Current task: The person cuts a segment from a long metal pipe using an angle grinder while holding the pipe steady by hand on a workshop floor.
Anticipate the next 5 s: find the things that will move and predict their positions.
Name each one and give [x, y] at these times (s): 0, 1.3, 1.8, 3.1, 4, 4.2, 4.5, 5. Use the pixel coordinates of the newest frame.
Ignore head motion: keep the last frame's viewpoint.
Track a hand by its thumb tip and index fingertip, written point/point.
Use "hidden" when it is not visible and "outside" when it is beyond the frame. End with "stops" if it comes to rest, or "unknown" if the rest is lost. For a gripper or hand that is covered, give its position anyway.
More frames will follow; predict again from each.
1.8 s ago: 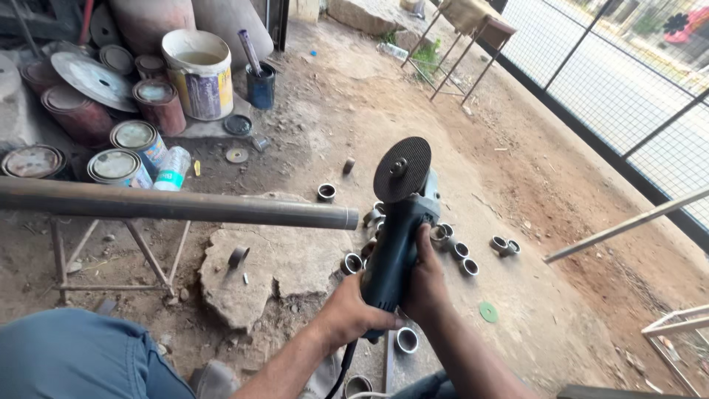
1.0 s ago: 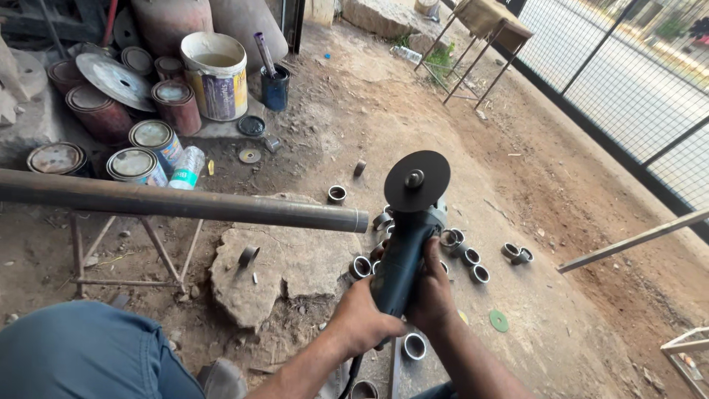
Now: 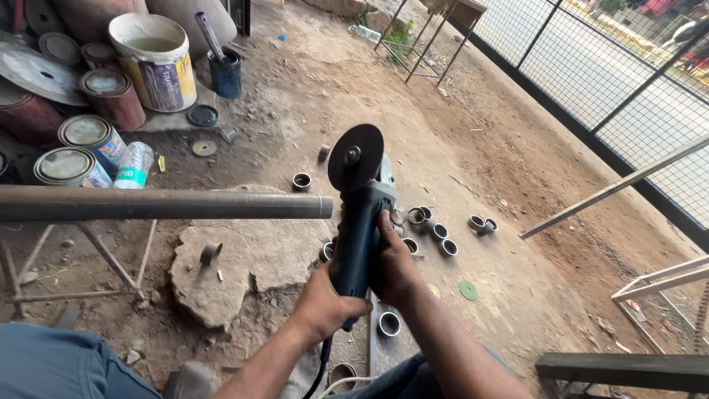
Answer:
angle grinder: [359, 222] [390, 216] [378, 236] [365, 232] stops
long metal pipe: [166, 204] [166, 204] [111, 176] stops
left hand: [366, 307]/[351, 277] [261, 241]/[265, 221] [212, 189]/[229, 169] [214, 185]/[225, 179] stops
right hand: [388, 212]/[349, 216] [376, 222]/[383, 218] [362, 245]/[372, 236] [345, 243]/[359, 237] stops

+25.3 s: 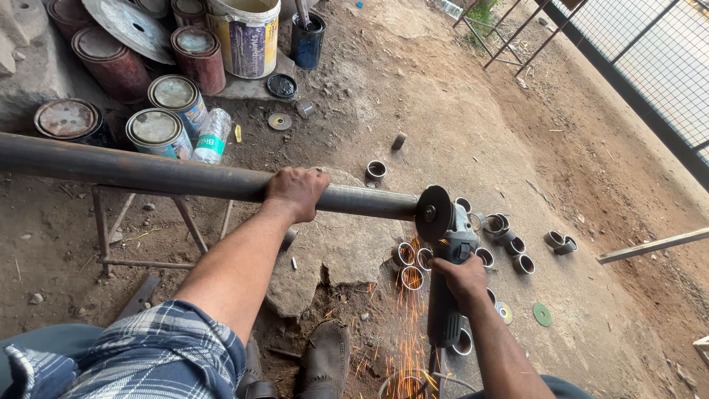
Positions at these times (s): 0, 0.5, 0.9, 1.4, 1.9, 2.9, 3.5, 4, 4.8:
right hand: [432, 265]/[446, 262] [432, 263]/[444, 260] [433, 263]/[444, 260] [441, 252]/[450, 250] [437, 255]/[454, 254] [434, 256]/[450, 252] [433, 258]/[445, 254] stops

